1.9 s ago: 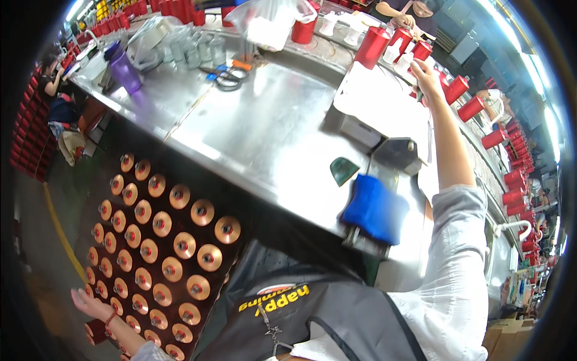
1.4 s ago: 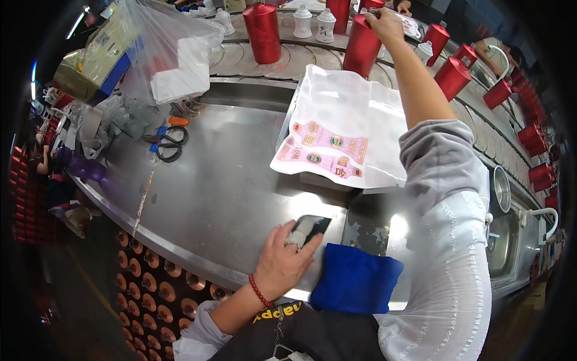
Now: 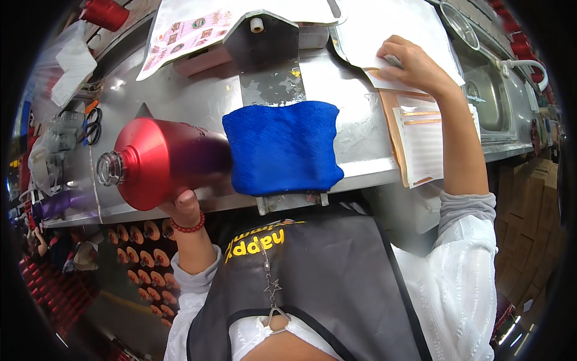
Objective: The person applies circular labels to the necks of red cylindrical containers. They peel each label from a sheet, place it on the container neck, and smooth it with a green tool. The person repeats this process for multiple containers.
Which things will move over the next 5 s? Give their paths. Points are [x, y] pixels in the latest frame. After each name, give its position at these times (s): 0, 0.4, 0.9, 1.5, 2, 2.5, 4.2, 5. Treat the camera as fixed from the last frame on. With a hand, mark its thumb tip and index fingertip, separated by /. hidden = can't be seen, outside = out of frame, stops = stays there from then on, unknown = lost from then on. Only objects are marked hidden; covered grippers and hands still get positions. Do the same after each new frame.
translucent white cover sheet: [397, 32] [396, 29] [388, 31] [395, 13] [441, 11] [492, 75] hidden hidden
gold ring label: hidden hidden hidden hidden [448, 70] [448, 70] [450, 72] [342, 5]
left hand: [184, 195]/[134, 152] [179, 196]/[133, 156] [244, 248]/[184, 240] [329, 166]/[334, 141] [307, 167]/[309, 146] [310, 177]/[316, 159] [96, 210]/[79, 174] [173, 223]/[123, 138]
right hand: [384, 68]/[384, 58] [374, 62]/[378, 58] [382, 43]/[384, 44] [389, 34]/[398, 29] outside [535, 93]/[527, 80] [455, 72]/[464, 82] [388, 5]/[374, 8]

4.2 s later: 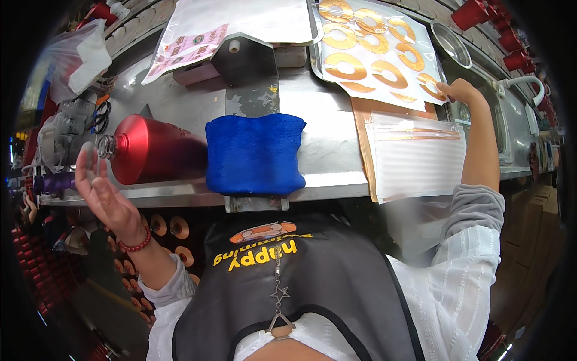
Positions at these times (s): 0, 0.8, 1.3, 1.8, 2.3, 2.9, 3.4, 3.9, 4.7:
red cylindrical bottle: [157, 151] [158, 152] [166, 154] [163, 150] [164, 142] [166, 136] [166, 137] [165, 135] [169, 134]
gold ring label: [432, 88] [259, 29] [54, 230] [78, 195] [83, 187] [84, 179] [88, 177] [88, 174] [91, 179]
left hand: [93, 179]/[86, 151] [146, 194]/[124, 127] [164, 196]/[131, 143] [136, 163]/[134, 157] [138, 161]/[130, 127] [134, 159]/[130, 120] [137, 156]/[131, 119] [132, 148]/[137, 113] [145, 150]/[140, 111]
right hand: [443, 91]/[453, 101] [347, 21]/[338, 26] [114, 171]/[128, 160] [151, 136]/[151, 133] [165, 116]/[180, 131] [164, 103]/[174, 115] [157, 126]/[175, 119] [161, 123]/[174, 112] [162, 121]/[175, 112]

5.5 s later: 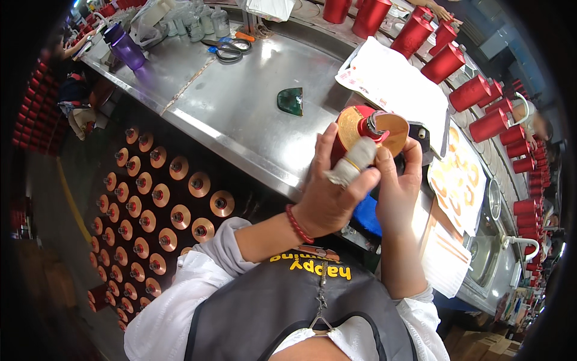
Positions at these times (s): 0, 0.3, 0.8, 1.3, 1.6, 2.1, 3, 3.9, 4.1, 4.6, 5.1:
red cylindrical bottle: [358, 137] [359, 142] [361, 141] [357, 147] [356, 148] [357, 152] [347, 153] [347, 149] [344, 150] [342, 150] [333, 149]
gold ring label: [371, 134] [373, 137] [372, 136] [366, 142] [363, 143] [362, 148] [352, 142] [351, 141] [348, 141] stops
left hand: [360, 177]/[372, 165] [364, 182]/[360, 162] [365, 176]/[364, 162] [360, 169]/[345, 152] [362, 180]/[351, 165] [355, 167]/[334, 132] [338, 143]/[346, 111] [343, 151]/[339, 111] [339, 148]/[333, 115] [333, 144]/[340, 114] [326, 118]/[347, 111]
right hand: [379, 148]/[387, 140] [383, 149]/[391, 139] [389, 140]/[390, 138] [383, 149]/[389, 151] [383, 147]/[387, 148] [381, 153]/[391, 156] [371, 156]/[373, 129] [369, 153]/[373, 124] [376, 151]/[376, 122] [359, 157]/[369, 122] [351, 162]/[363, 126]

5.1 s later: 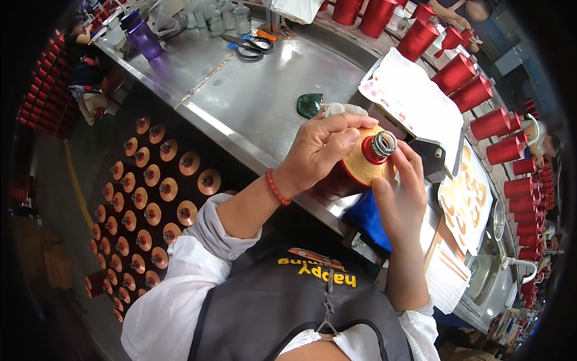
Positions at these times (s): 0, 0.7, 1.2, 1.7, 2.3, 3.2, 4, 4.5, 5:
red cylindrical bottle: [355, 164] [363, 161] [362, 160] [363, 161] [362, 159] [365, 158] [370, 158] [371, 163] [376, 168]
gold ring label: [368, 155] [368, 154] [366, 153] [368, 154] [367, 153] [367, 154] [372, 155] [374, 161] [380, 164]
green smoothing squeegee: hidden hidden hidden [424, 180] [376, 204] [401, 135] [398, 131] [408, 128] [397, 123]
left hand: [353, 132]/[372, 126] [363, 161]/[364, 117] [368, 174]/[359, 119] [365, 179]/[356, 115] [368, 193]/[349, 120] [363, 175]/[352, 118] [369, 174]/[362, 123] [376, 184]/[368, 128] [374, 178]/[380, 134]
right hand: [372, 178]/[387, 143] [360, 194]/[389, 139] [371, 185]/[388, 140] [411, 178]/[426, 142] [387, 208]/[393, 195] [397, 128]/[396, 118] [396, 121]/[399, 107] [406, 117]/[407, 106] [393, 118]/[394, 105]

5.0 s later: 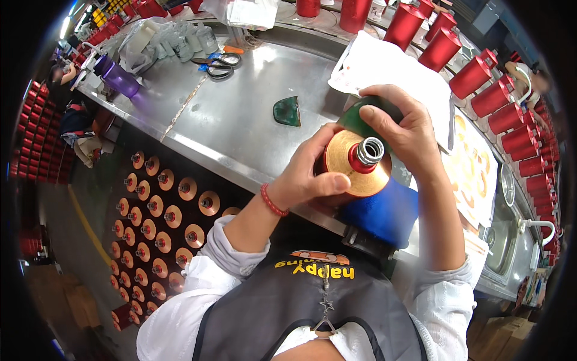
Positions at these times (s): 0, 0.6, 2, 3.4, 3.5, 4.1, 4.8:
red cylindrical bottle: [353, 168] [352, 167] [355, 175] [343, 166] [342, 165] [345, 157] [341, 157]
gold ring label: [358, 163] [356, 163] [360, 165] [349, 154] [348, 153] [346, 150] [342, 150]
green smoothing squeegee: [368, 116] [359, 116] [381, 130] [369, 215] [370, 212] hidden hidden
left hand: [349, 181]/[355, 130] [355, 181]/[348, 129] [345, 176]/[363, 137] [337, 181]/[335, 113] [335, 178]/[338, 114] [347, 199]/[348, 175] [367, 209]/[370, 183]
right hand: [361, 111]/[362, 97] [351, 110]/[350, 96] [380, 123]/[382, 109] [381, 201]/[385, 192] [388, 204]/[395, 192] [338, 191]/[369, 118] [334, 188]/[368, 126]

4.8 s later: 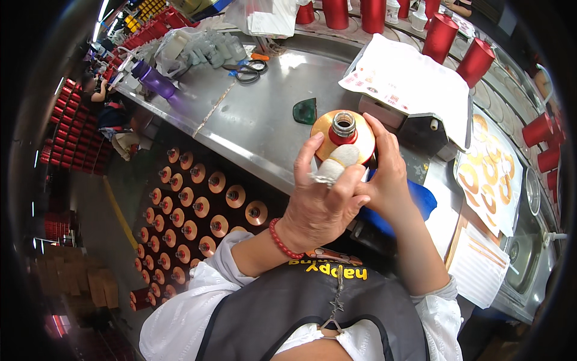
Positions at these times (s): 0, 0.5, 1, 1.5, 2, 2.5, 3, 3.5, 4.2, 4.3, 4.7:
red cylindrical bottle: [343, 144] [344, 153] [340, 152] [339, 153] [339, 152] [339, 152] [402, 191] [415, 180] [415, 189] stops
gold ring label: [343, 138] [344, 152] [339, 145] [339, 149] [339, 144] [340, 142] hidden hidden hidden hidden hidden
left hand: [364, 193]/[361, 164] [337, 122]/[352, 112] [317, 202]/[309, 153] [328, 123]/[345, 101] [327, 197]/[328, 164] [321, 183]/[306, 139] [424, 151]/[418, 161] [395, 236]/[398, 156] [388, 240]/[410, 190] stops
right hand: [337, 174]/[366, 115] [331, 184]/[365, 117] [330, 184]/[364, 116] [326, 189]/[369, 116] [334, 180]/[363, 120] [332, 184]/[366, 120] [433, 167]/[438, 152] [461, 135]/[457, 119] [434, 86]/[419, 83] [442, 86]/[429, 83] [460, 87]/[465, 80]

